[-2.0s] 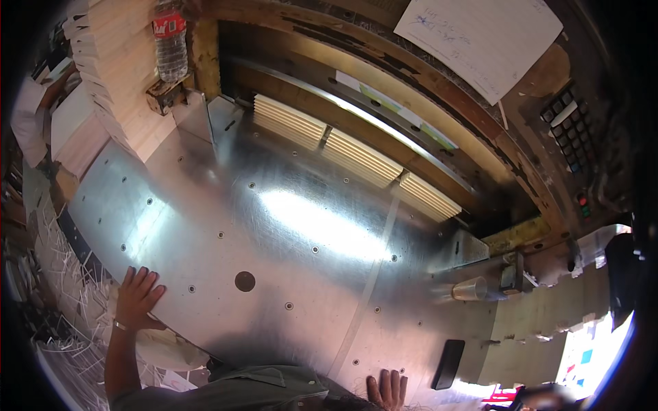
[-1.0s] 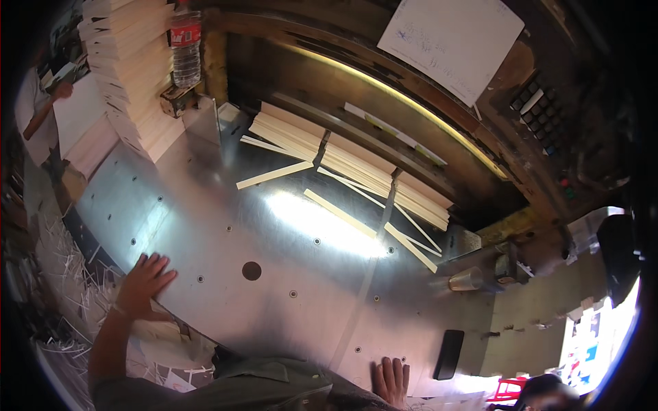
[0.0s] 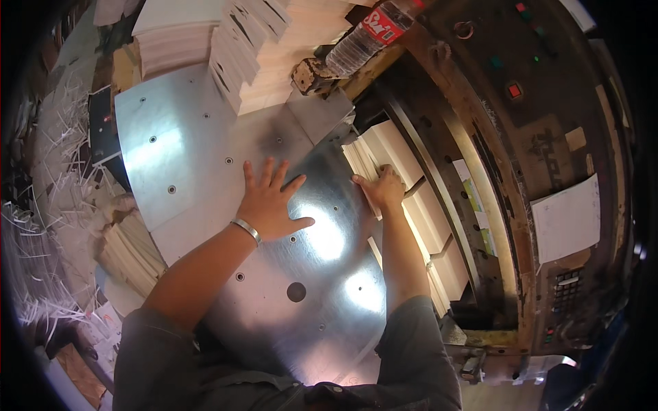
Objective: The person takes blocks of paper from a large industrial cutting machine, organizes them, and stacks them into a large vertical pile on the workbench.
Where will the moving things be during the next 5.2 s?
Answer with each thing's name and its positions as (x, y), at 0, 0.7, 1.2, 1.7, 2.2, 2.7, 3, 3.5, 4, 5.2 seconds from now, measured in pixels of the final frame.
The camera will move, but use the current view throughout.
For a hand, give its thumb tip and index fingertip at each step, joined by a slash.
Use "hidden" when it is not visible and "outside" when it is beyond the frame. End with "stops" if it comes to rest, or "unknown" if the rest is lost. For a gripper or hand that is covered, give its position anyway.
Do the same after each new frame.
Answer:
bundle of cream paper offcut strips: (365, 170) (355, 257) (392, 227) (369, 324) (392, 311) (393, 304) (370, 325) (312, 291) (157, 296) (139, 258)
white sack with blue stripe: (129, 262) (129, 262) (129, 262) (129, 262) (129, 262) (129, 262) (129, 262) (129, 262) (129, 262) (145, 270)
right hand: (354, 179)/(383, 172) (343, 279)/(379, 252) (383, 244)/(408, 234) (357, 334)/(387, 322) (424, 282)/(440, 280) (380, 330)/(418, 297) (361, 352)/(396, 334) (308, 329)/(337, 292) (202, 380)/(178, 315) (247, 360)/(253, 320)

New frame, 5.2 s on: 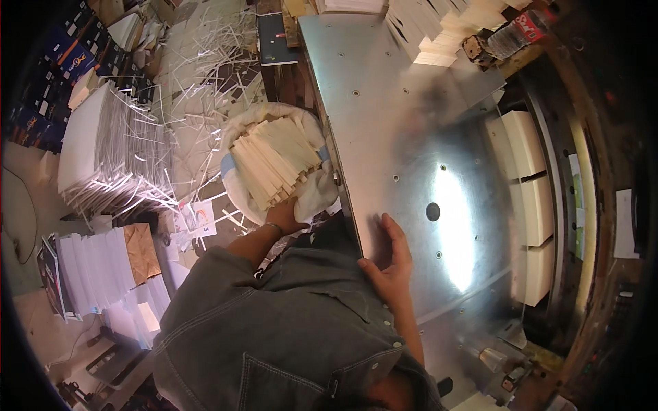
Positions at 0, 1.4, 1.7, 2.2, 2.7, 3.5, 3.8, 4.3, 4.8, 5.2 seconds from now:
white sack with blue stripe: (278, 166) (278, 164) (282, 164) (282, 168) (277, 163) (273, 162) (276, 165) (274, 161) (262, 158) (271, 152)
left hand: (307, 225)/(296, 198) (316, 180)/(322, 172) (349, 218)/(358, 222) (275, 176)/(283, 133) (316, 207)/(318, 173) (310, 195)/(315, 165) (304, 173)/(304, 167) (281, 89)/(274, 75) (278, 96)/(270, 78) (376, 11)/outside
right hand: (359, 260)/(387, 219) (338, 197)/(323, 168) (327, 185)/(321, 168) (325, 210)/(329, 208) (312, 207)/(313, 208) (304, 212)/(306, 212) (304, 210)/(306, 209) (303, 209)/(305, 208) (283, 192)/(282, 185) (287, 226)/(288, 211)

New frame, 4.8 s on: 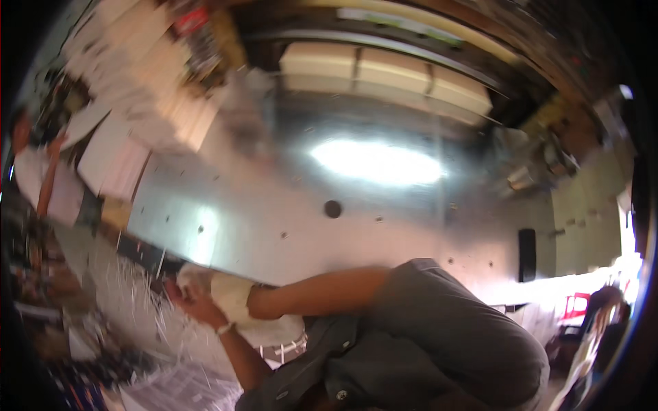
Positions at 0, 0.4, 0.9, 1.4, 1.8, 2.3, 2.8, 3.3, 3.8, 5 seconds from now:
block of cream paper book sections: (460, 91) (460, 91) (460, 91) (457, 95) (453, 94) (468, 109) (415, 199) (309, 284) (393, 259) (415, 271)
left hand: (186, 282)/(169, 279) (111, 293)/(84, 244) (331, 132)/(307, 44) (454, 110)/(441, 91) (435, 100)/(423, 92) (459, 133)/(446, 121) (348, 263)/(326, 229) (267, 293)/(272, 283) (355, 283)/(330, 229) (409, 294)/(416, 266)
right hand: (270, 312)/(264, 309) (294, 330)/(283, 324) (441, 157)/(452, 140) (470, 115)/(490, 112) (469, 114)/(487, 110) (478, 125)/(497, 126) (459, 204)/(459, 185) (358, 276)/(353, 239) (432, 279)/(445, 240) (442, 272)/(426, 244)

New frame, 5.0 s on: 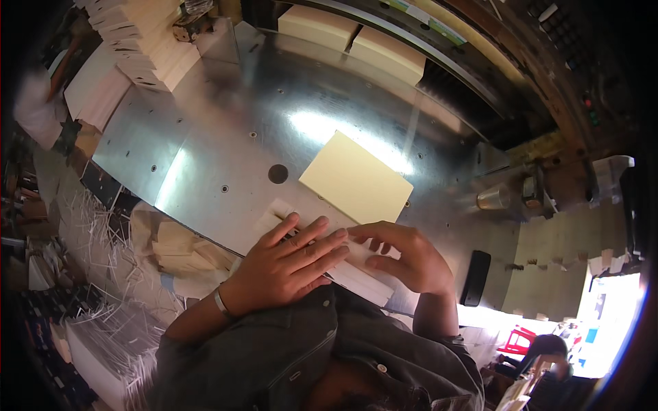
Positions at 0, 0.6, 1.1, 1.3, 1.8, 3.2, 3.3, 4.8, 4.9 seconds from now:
block of cream paper book sections: (334, 257) (365, 183) (358, 179) (352, 202) (382, 178) (243, 236) (243, 235) (282, 238) (286, 234)
left hand: (328, 279)/(341, 252) (326, 278)/(334, 268) (325, 275)/(332, 263) (325, 275)/(334, 263) (312, 249)/(329, 239) (208, 261)/(211, 246) (210, 261)/(207, 243) (261, 266)/(245, 236) (255, 259)/(246, 238)
right hand: (369, 266)/(357, 232) (404, 208)/(393, 179) (365, 271)/(347, 225) (394, 206)/(380, 180) (422, 172)/(440, 156) (276, 225)/(274, 159) (275, 225)/(274, 160) (320, 249)/(324, 214) (320, 248)/(319, 221)

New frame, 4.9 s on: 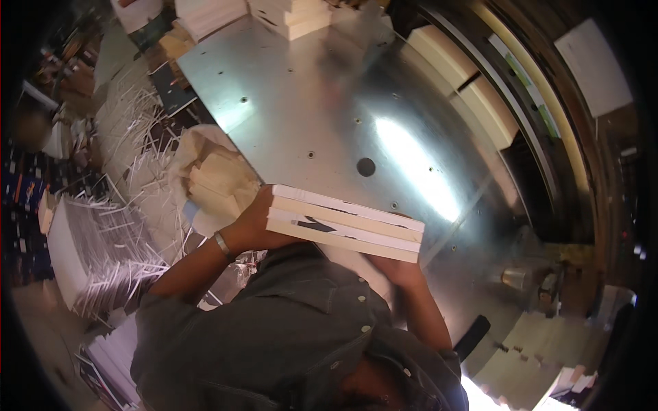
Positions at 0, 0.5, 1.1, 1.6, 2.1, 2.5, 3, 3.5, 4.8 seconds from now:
block of cream paper book sections: (344, 224) (340, 231) (339, 224) (347, 216) (348, 217) (383, 90) hidden hidden hidden
left hand: (304, 234)/(305, 211) (296, 236)/(303, 213) (291, 234)/(299, 209) (302, 241)/(308, 206) (299, 234)/(311, 196) (273, 120)/(279, 94) (293, 124)/(275, 91) (290, 125)/(273, 95) (286, 124)/(269, 95)
right hand: (368, 250)/(378, 226) (367, 249)/(368, 232) (364, 246)/(368, 231) (367, 253)/(372, 234) (387, 270)/(401, 220) (467, 179)/(437, 143) unknown

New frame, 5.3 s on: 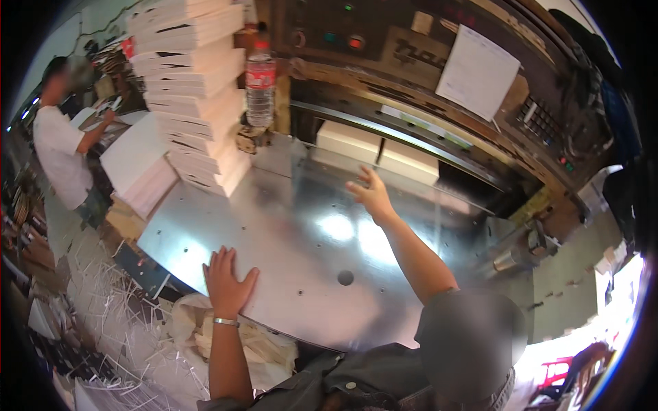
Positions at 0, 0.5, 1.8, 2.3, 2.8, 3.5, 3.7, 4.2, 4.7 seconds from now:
block of cream paper book sections: (409, 162) (414, 163) (391, 272) (333, 306) (333, 307) (301, 338) (296, 340) (368, 320) (381, 314)
left hand: (255, 273)/(233, 251) (247, 272)/(228, 251) (237, 282)/(221, 267) unknown
right hand: (350, 185)/(366, 164) (428, 174)/(452, 177) (422, 270)/(417, 255) (368, 286)/(360, 268) (364, 287)/(355, 269) (332, 328)/(329, 294) (325, 323)/(325, 278) (394, 339)/(405, 305) (402, 349)/(417, 314)

